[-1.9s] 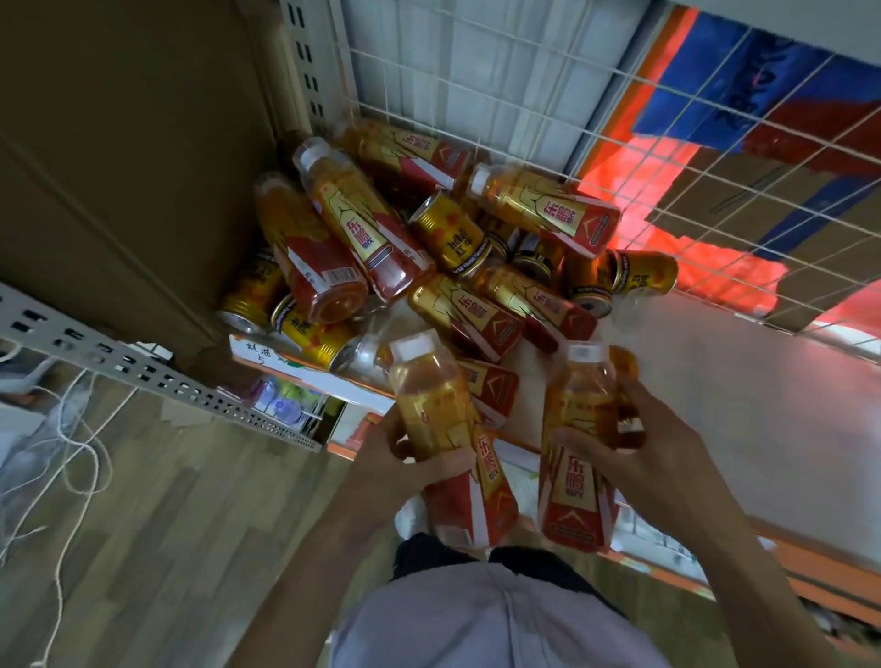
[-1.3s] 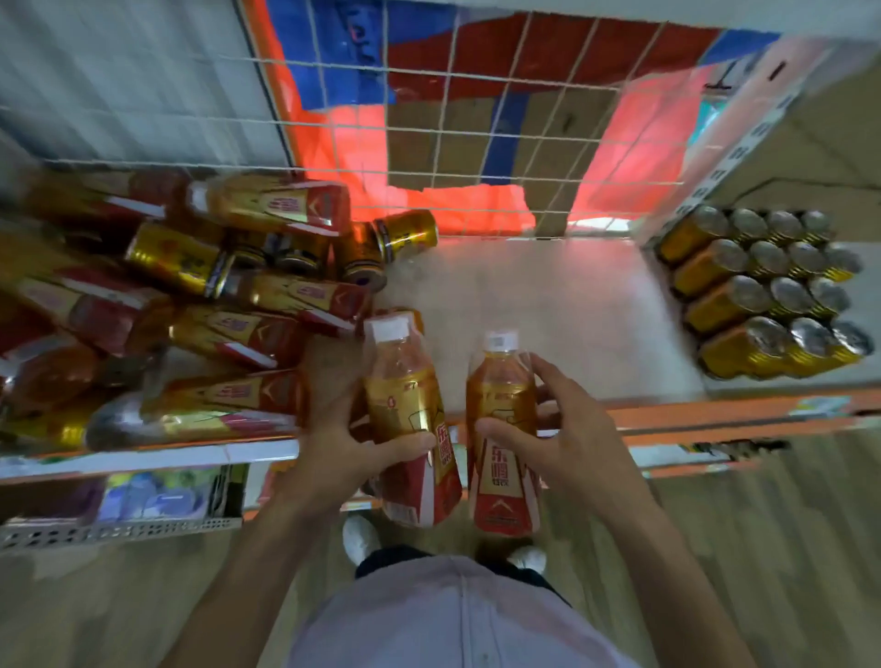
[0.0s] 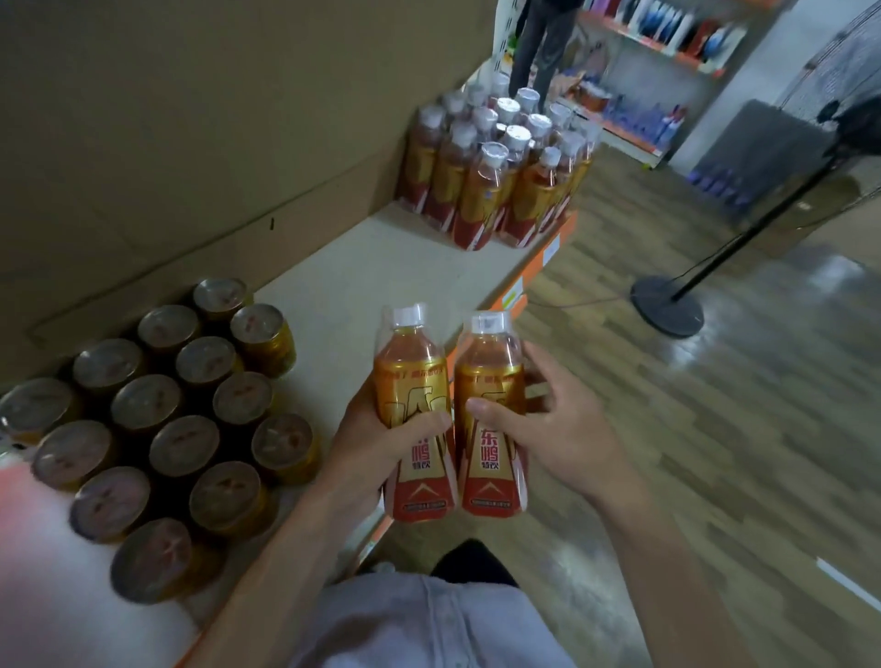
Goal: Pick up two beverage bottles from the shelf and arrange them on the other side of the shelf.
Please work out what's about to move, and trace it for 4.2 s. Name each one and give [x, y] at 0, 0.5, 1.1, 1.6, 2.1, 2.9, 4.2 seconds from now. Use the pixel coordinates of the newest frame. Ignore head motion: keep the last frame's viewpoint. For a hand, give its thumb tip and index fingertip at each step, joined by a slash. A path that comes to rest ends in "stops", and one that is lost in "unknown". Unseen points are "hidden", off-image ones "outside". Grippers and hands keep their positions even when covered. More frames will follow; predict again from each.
orange drink bottle with gold and red label: [414, 420] [465, 303] [459, 245] [456, 245] [453, 249] [476, 231] [473, 237]
orange drink bottle with gold and red label: [490, 417] [506, 307] [476, 229] [460, 238] [502, 228] stops
left hand: [450, 419]/[429, 375] [492, 306]/[460, 286] [491, 277]/[444, 240] [485, 273]/[439, 235] [482, 276]/[431, 244] [503, 259]/[457, 226] [482, 273]/[456, 253]
right hand: [473, 404]/[504, 334] [506, 276]/[512, 233] [495, 237]/[489, 190] [468, 257]/[483, 214] [512, 240]/[525, 210] [517, 237]/[533, 208] [515, 273]/[525, 248]

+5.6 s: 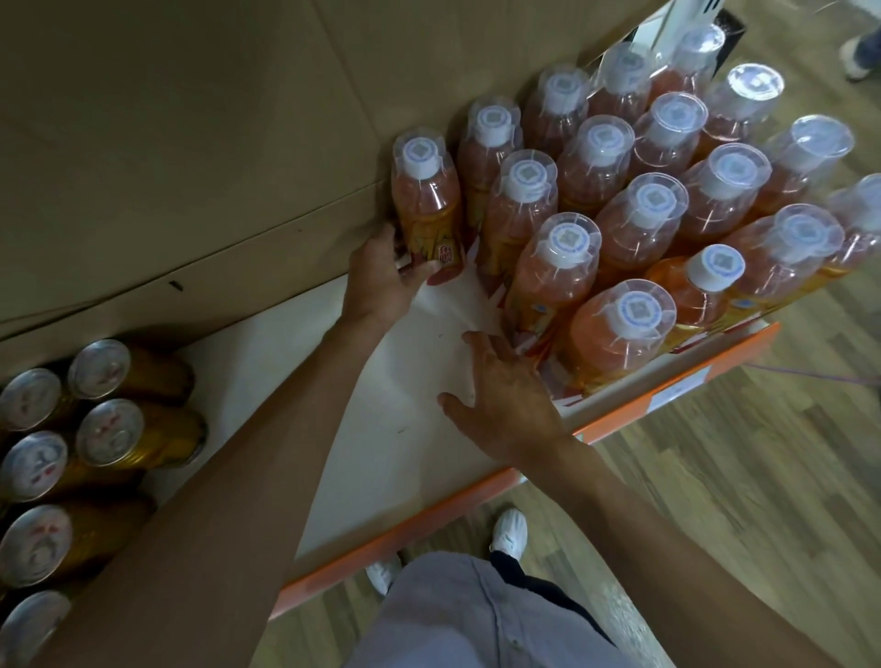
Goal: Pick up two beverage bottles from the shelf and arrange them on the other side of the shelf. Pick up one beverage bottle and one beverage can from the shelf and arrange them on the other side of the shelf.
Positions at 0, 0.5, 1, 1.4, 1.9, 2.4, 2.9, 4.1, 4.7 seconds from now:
left hand: [435, 268]/[416, 238] [435, 455]/[412, 399] outside/[326, 619] outside outside outside outside outside outside
right hand: [438, 387]/[464, 323] [468, 463]/[487, 380] [385, 654]/[373, 550] outside outside outside outside outside outside

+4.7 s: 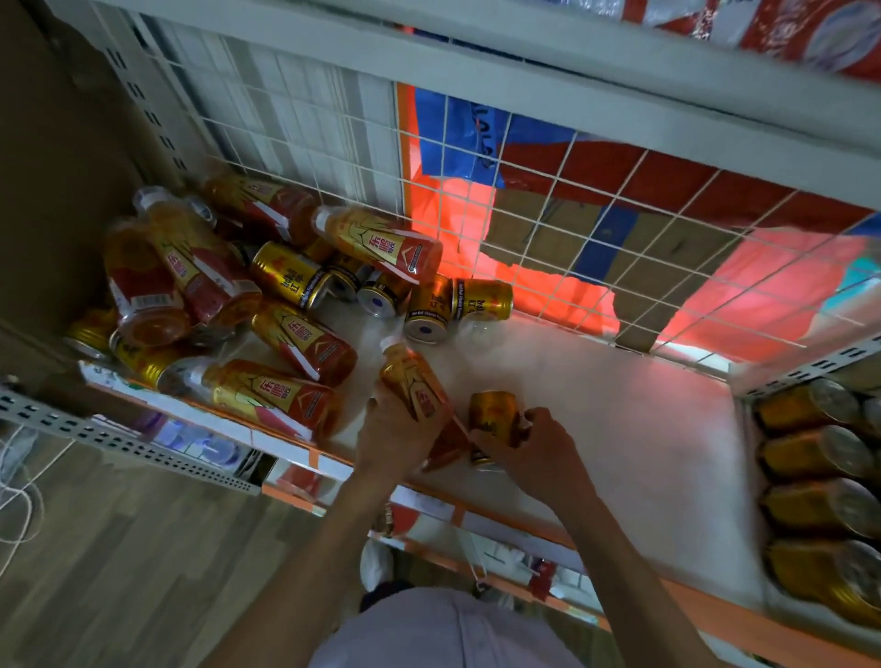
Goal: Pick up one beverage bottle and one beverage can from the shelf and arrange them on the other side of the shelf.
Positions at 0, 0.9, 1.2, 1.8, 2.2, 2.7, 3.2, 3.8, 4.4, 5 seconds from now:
orange drink bottle with gold and red label: [420, 399] [483, 422] [596, 464] [860, 661] outside outside outside outside outside outside
gold beverage can: [493, 428] [579, 440] [702, 494] outside outside outside outside outside stops
left hand: [453, 402]/[385, 390] [504, 462]/[464, 415] [637, 529]/[585, 449] outside/[854, 630] outside outside outside outside outside outside
right hand: [474, 431]/[523, 413] [548, 468]/[599, 429] [654, 510]/[724, 481] outside outside outside outside outside outside outside

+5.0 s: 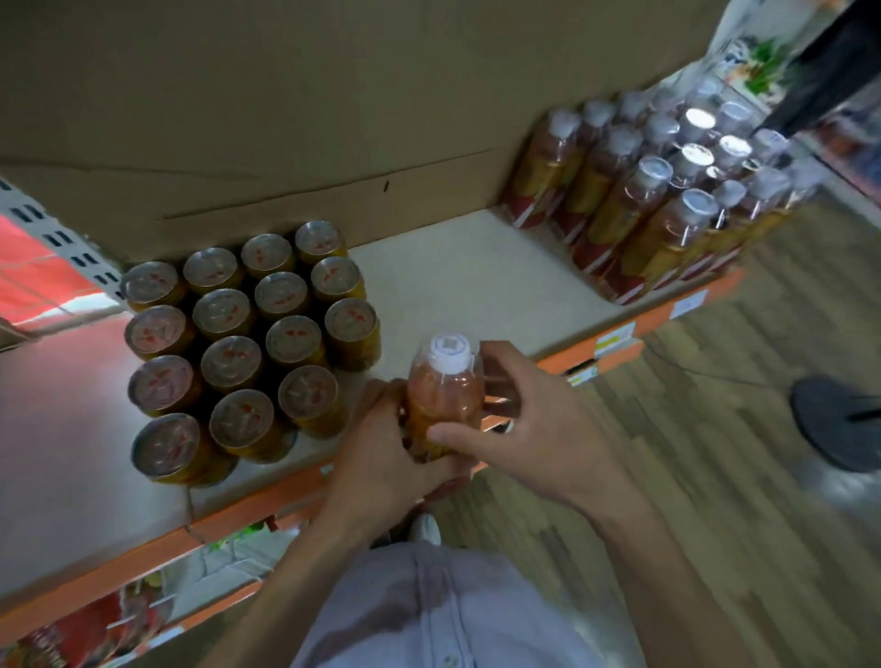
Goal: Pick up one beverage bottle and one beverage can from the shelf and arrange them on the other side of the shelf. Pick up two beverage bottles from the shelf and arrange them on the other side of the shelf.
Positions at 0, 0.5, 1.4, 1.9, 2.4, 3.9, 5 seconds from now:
orange drink bottle with gold and red label: [445, 397] [493, 339] [574, 217] [565, 191] [558, 193] hidden hidden
left hand: [481, 459]/[438, 399] [509, 384]/[482, 333] [588, 252]/[543, 233] [575, 227]/[536, 205] [576, 222]/[529, 204] outside outside
right hand: [429, 430]/[457, 353] [480, 363]/[514, 294] [584, 299]/[585, 251] [581, 321]/[573, 285] [580, 325]/[571, 295] outside outside

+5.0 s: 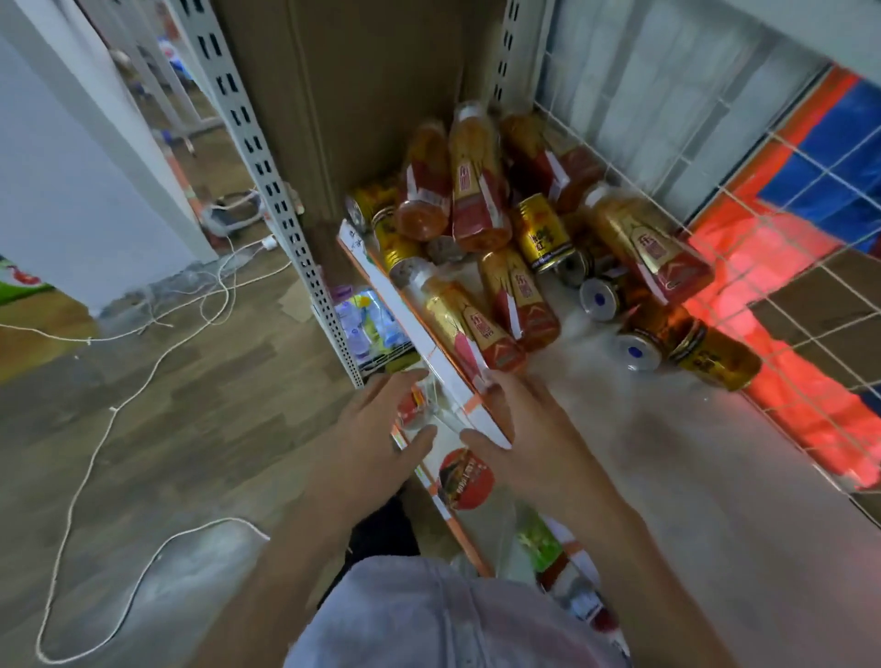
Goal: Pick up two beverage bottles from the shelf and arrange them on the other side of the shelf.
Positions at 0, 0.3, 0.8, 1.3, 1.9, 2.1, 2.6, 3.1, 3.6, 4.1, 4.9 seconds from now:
orange drink bottle with gold and red label: [424, 182] [424, 182] [429, 171] [425, 169] [422, 168] [412, 149] [402, 216] [563, 341] outside outside hidden
orange drink bottle with gold and red label: [478, 179] [478, 179] [472, 164] [471, 168] [469, 168] [470, 166] [517, 254] [649, 411] outside hidden hidden
left hand: [435, 429]/[430, 373] [412, 236]/[395, 198] [448, 174]/[408, 178] [436, 155]/[413, 175] [430, 143]/[411, 175] [413, 142]/[409, 154] [398, 239]/[417, 236] [558, 367]/[576, 354] outside outside unknown
right hand: [464, 428]/[478, 369] [444, 253]/[479, 197] [445, 209]/[503, 154] [444, 215]/[491, 169] [441, 204]/[495, 164] [446, 194]/[495, 168] [482, 260]/[531, 253] [611, 407]/[663, 420] outside unknown

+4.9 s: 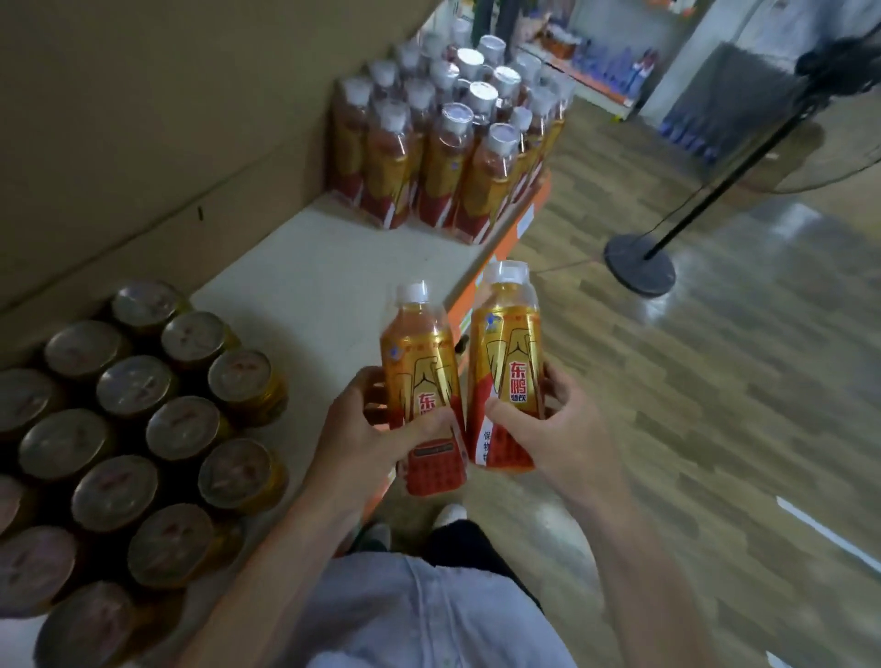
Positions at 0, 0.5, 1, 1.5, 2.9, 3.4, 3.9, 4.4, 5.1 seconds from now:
orange drink bottle with gold and red label: [423, 393] [419, 245] [415, 250] [413, 248] [471, 198] [466, 204] [467, 205] [467, 205] hidden
orange drink bottle with gold and red label: [505, 368] [477, 215] [437, 201] [426, 188] [420, 180] [420, 180] [420, 180] [420, 180] hidden
left hand: [449, 413]/[416, 378] [452, 282]/[399, 235] [441, 285]/[392, 250] [439, 283]/[389, 249] [486, 232]/[446, 224] [483, 244]/[439, 220] [465, 265]/[423, 247] [402, 517]/[346, 511] outside
right hand: [485, 406]/[509, 371] [471, 269]/[480, 221] [433, 252]/[440, 206] [429, 237]/[445, 219] [493, 263]/[485, 232] [493, 265]/[484, 235] [502, 287]/[492, 259] [445, 456]/[412, 417] outside

